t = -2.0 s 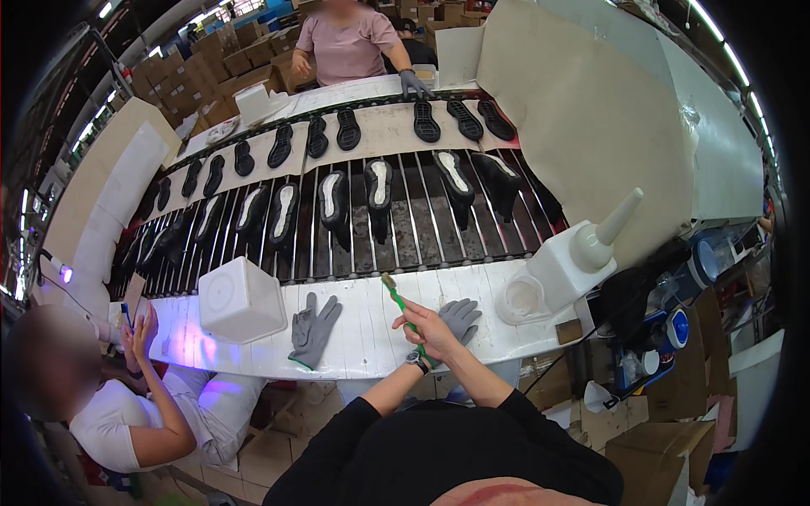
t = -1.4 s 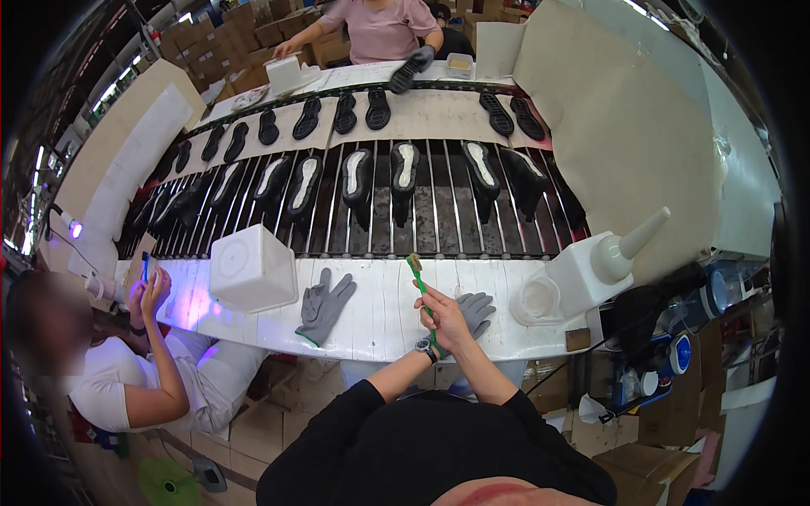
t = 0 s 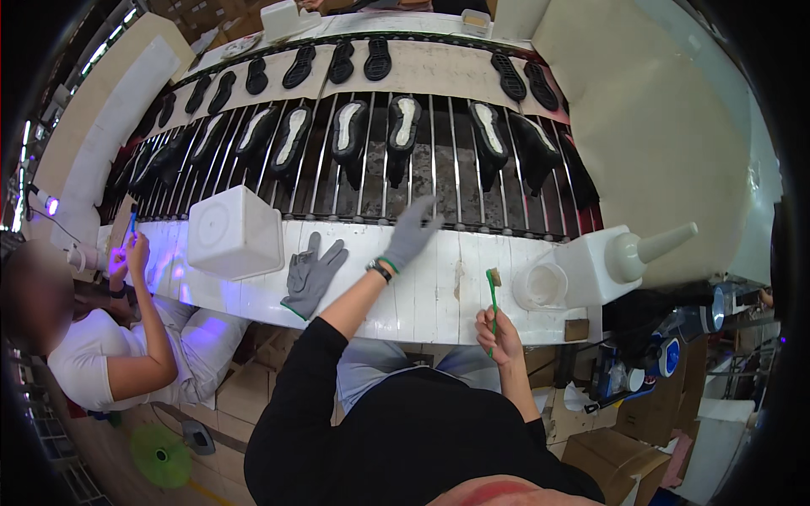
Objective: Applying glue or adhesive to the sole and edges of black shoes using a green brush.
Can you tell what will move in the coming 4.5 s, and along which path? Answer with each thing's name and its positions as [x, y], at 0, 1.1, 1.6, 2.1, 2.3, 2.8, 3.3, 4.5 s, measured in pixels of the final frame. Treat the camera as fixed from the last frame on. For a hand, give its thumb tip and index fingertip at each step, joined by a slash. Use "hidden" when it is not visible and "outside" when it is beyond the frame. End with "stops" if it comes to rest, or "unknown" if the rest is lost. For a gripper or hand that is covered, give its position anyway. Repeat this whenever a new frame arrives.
green brush: [494, 305] [488, 310] [490, 307] [547, 304] [545, 304] [549, 311] [501, 314] [487, 274]
black shoe with white underside: [402, 132] [412, 128] [381, 105] [359, 281] [392, 298] [411, 323] [435, 327] [436, 333]
left hand: [438, 220]/[433, 200] [393, 103]/[408, 107] [315, 88]/[339, 74] [391, 278]/[366, 254] [408, 304]/[400, 279] [413, 328]/[412, 297] [438, 327]/[422, 298] [451, 336]/[422, 313]
right hand: [501, 309]/[491, 316] [495, 319]/[483, 327] [494, 314]/[475, 311] [549, 316]/[554, 309] [548, 315]/[555, 311] [553, 316]/[549, 313] [512, 324]/[505, 318] [493, 289]/[496, 286]

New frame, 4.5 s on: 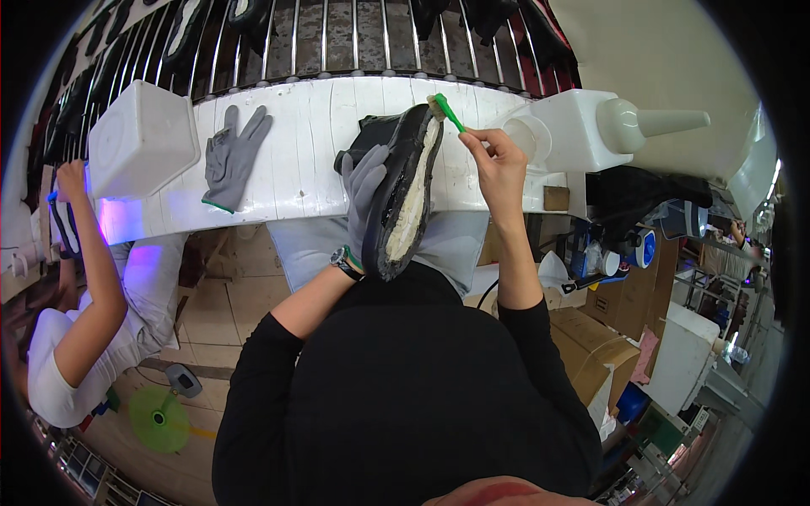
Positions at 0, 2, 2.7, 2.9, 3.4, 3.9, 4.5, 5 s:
green brush: [457, 123] [441, 215] [440, 197] [420, 214] [437, 213] [436, 135] [439, 160] [526, 161]
black shoe with white underside: [402, 190] [398, 191] [384, 170] [382, 182] [392, 197] [393, 163] [366, 134] [334, 129]
left hand: [419, 198]/[380, 168] [427, 207]/[406, 153] [406, 210]/[401, 164] [406, 222]/[382, 152] [409, 241]/[406, 156] [381, 214]/[407, 149] [345, 172]/[367, 119] [339, 175]/[336, 131]
right hand: [466, 139]/[468, 137] [451, 224]/[452, 211] [448, 213]/[446, 206] [433, 228]/[431, 215] [454, 221]/[457, 203] [460, 147]/[462, 130] [471, 168]/[470, 150] [530, 172]/[536, 172]

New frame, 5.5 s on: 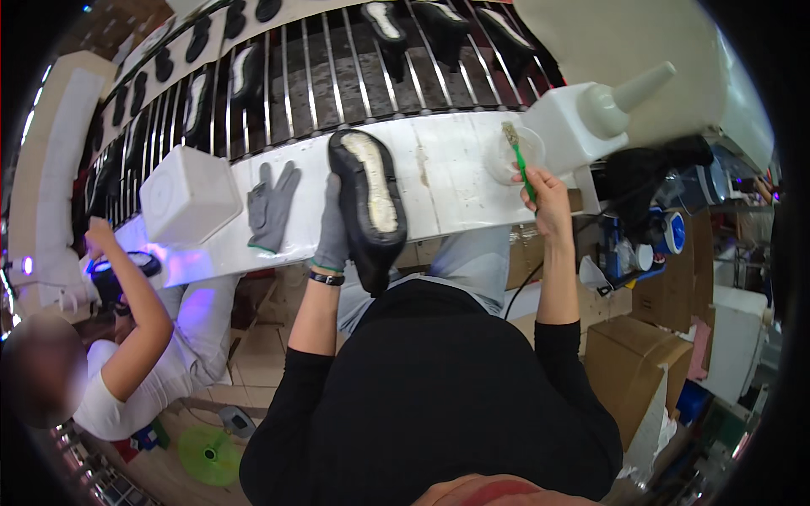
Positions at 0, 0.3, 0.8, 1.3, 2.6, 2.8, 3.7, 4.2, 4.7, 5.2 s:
green brush: [521, 166] [459, 161] [431, 134] [423, 98] [450, 233] [450, 229] [440, 212] [434, 189] [442, 190] [450, 209]
black shoe with white underside: [368, 202] [386, 202] [397, 198] [400, 195] [383, 204] [393, 210] [405, 262] [408, 238] [411, 234] [410, 255]
left hand: [330, 179]/[363, 174] [341, 170]/[373, 167] [372, 189]/[375, 159] [393, 199]/[383, 161] [345, 159]/[373, 163] [364, 160]/[396, 171] [431, 256]/[457, 236] [437, 212]/[446, 190] [423, 202]/[434, 178] [431, 242]/[458, 226]
right hand: [527, 169]/[517, 167] [471, 168]/[466, 156] [446, 140]/[443, 127] [445, 95]/[444, 92] [466, 232]/[464, 221] [465, 228]/[462, 217] [454, 211]/[442, 200] [447, 190]/[445, 180] [457, 195]/[449, 183] [467, 204]/[456, 192]

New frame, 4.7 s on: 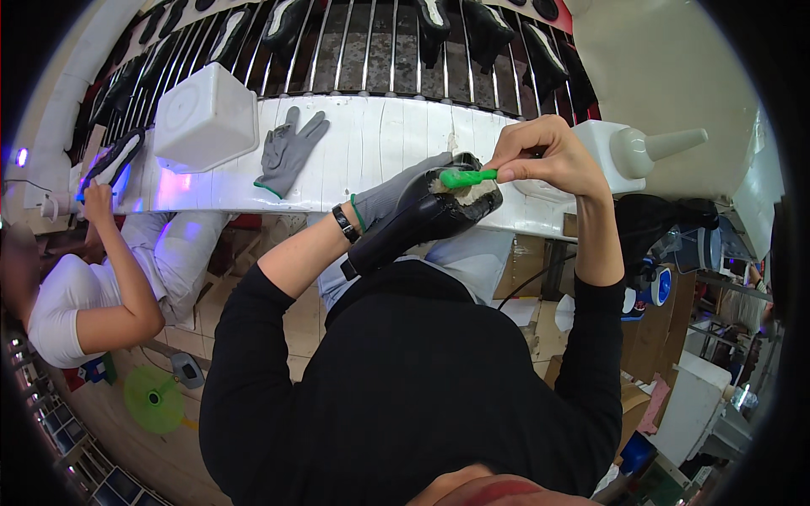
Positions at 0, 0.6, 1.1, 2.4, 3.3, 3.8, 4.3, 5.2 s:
green brush: [486, 175] [488, 195] [509, 162] [494, 188] [499, 180] [485, 189] [491, 190] [484, 186]
black shoe with white underside: [430, 213] [426, 232] [427, 205] [425, 219] [418, 214] [372, 160] [379, 153] [334, 19]
left hand: [452, 185]/[466, 166] [453, 224]/[480, 217] [435, 153]/[463, 159] [461, 223]/[483, 204] [457, 222]/[484, 217] [385, 145]/[356, 126] [372, 217]/[364, 142] [332, 38]/[292, 29]
right hand: [499, 183]/[493, 170] [505, 195]/[498, 181] [527, 165]/[523, 155] [510, 192]/[501, 177] [512, 176]/[508, 168] [490, 188]/[477, 194] stops

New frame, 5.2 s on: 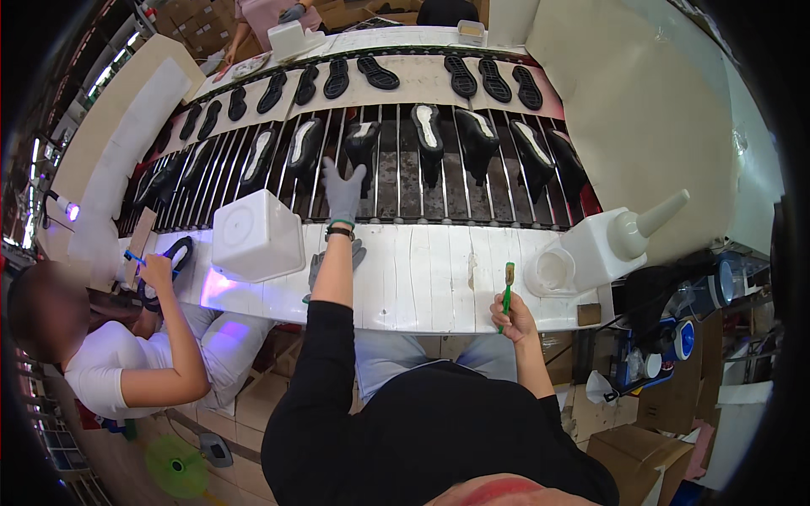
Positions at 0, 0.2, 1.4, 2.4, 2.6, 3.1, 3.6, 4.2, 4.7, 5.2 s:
green brush: [508, 296] [514, 299] [551, 146] [571, 277] [565, 277] [566, 289] [566, 285] [472, 341] [493, 276] [489, 297]
black shoe with white underside: [477, 139] [477, 139] [501, 164] [414, 276] [407, 278] [420, 304] [437, 310] [455, 313] stops
left hand: [373, 169]/[339, 156] [387, 184]/[338, 173] [440, 251]/[434, 233] [441, 292]/[427, 269] [426, 300]/[418, 278] [441, 318]/[426, 291] [459, 321]/[448, 295] [462, 322]/[437, 297] [471, 320]/[442, 296] [469, 324]/[436, 297]
right hand: [516, 296]/[502, 300] [519, 297]/[506, 301] [523, 155]/[526, 160] [569, 297]/[572, 285] [571, 297]/[575, 287] [571, 302]/[576, 298] [567, 296]/[568, 294] [481, 345]/[481, 335] [501, 286]/[504, 287] [499, 300]/[500, 302]

